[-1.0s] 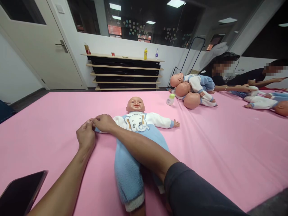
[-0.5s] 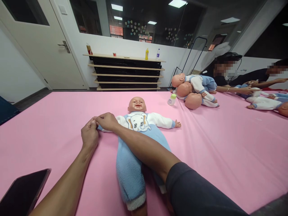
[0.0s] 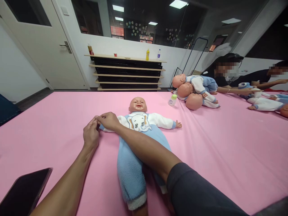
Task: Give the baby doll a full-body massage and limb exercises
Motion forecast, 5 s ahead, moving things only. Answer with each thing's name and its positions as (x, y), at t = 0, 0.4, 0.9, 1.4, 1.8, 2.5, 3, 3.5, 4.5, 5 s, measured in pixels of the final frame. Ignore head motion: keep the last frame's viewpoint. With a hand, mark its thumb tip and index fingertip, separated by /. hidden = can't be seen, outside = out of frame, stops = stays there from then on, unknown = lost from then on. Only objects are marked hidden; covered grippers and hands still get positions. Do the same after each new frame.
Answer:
baby doll in blue and white elephant romper: (140, 137) (140, 137) (140, 137) (140, 137) (140, 137) (140, 137) (140, 137) (140, 137) (142, 131) (145, 138)
left hand: (96, 121)/(98, 116) (87, 120)/(99, 116) (89, 119)/(100, 115) (95, 120)/(97, 115) (98, 120)/(100, 115) (98, 120)/(97, 115) (99, 121)/(96, 114) (103, 122)/(92, 115) (97, 122)/(92, 118) (109, 132)/(99, 120)
right hand: (97, 117)/(99, 120) (95, 120)/(98, 121) (95, 121)/(96, 121) (97, 116)/(98, 121) (97, 115)/(98, 121) (98, 118)/(97, 121) (96, 119)/(97, 120) (95, 118)/(97, 120) (166, 158)/(159, 152) (173, 215)/(178, 189)

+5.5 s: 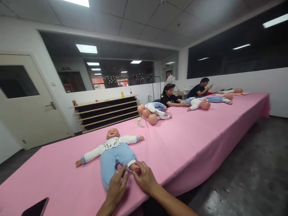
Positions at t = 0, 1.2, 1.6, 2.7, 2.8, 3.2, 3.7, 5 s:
baby doll in blue and white elephant romper: (114, 149) (113, 149) (117, 148) (110, 154) (110, 153) (114, 153) stops
left hand: (128, 173)/(129, 164) (135, 170)/(133, 162) (136, 170)/(135, 163) (134, 171)/(133, 162) (135, 171)/(134, 162) (135, 169)/(134, 162) stops
right hand: (136, 172)/(134, 164) (134, 173)/(129, 169) (135, 174)/(131, 167) (135, 173)/(133, 166) (136, 173)/(134, 165) (136, 172)/(132, 166) (137, 173)/(133, 168) (135, 175)/(134, 172)

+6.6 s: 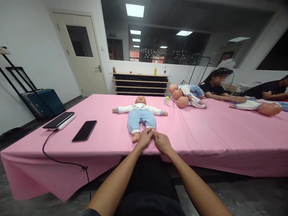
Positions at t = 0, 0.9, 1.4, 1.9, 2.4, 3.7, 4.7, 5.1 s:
left hand: (154, 129)/(156, 130) (155, 130)/(156, 129) (153, 130)/(156, 129) (153, 130)/(156, 130) (153, 129)/(157, 130) (153, 128)/(155, 128) (154, 130)/(156, 128) (141, 139)/(138, 135)
right hand: (155, 134)/(155, 136) (155, 134)/(154, 136) (155, 133)/(156, 135) (155, 132)/(157, 135) (156, 132)/(156, 135) (154, 134)/(155, 134) (154, 135)/(156, 129) (155, 136)/(157, 133)

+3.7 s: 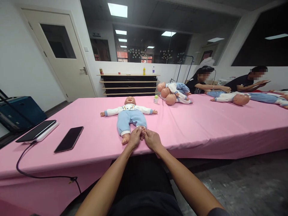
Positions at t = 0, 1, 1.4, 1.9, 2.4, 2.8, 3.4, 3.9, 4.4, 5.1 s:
left hand: (142, 128)/(145, 127) (143, 129)/(145, 128) (131, 140)/(128, 136) (130, 138)/(126, 137) (122, 138)/(124, 134) (124, 140)/(126, 133) (126, 132)/(128, 129) (124, 133)/(128, 131) stops
right hand: (144, 133)/(146, 133) (144, 134)/(145, 128) (145, 135)/(147, 132) (144, 135)/(147, 131) (121, 140)/(124, 134) (121, 138)/(125, 135) (126, 135)/(128, 135) (124, 138)/(124, 132) (125, 138)/(123, 132) (127, 137)/(125, 133)

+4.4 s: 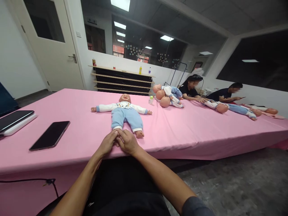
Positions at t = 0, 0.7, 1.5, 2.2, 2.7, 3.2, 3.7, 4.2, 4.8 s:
right hand: (119, 138)/(117, 131) (121, 137)/(119, 133) (121, 136)/(118, 133) (120, 136)/(119, 133) (119, 137)/(118, 132) (120, 137)/(119, 130) (120, 137)/(119, 130) (119, 137)/(118, 132) (119, 135)/(122, 135)

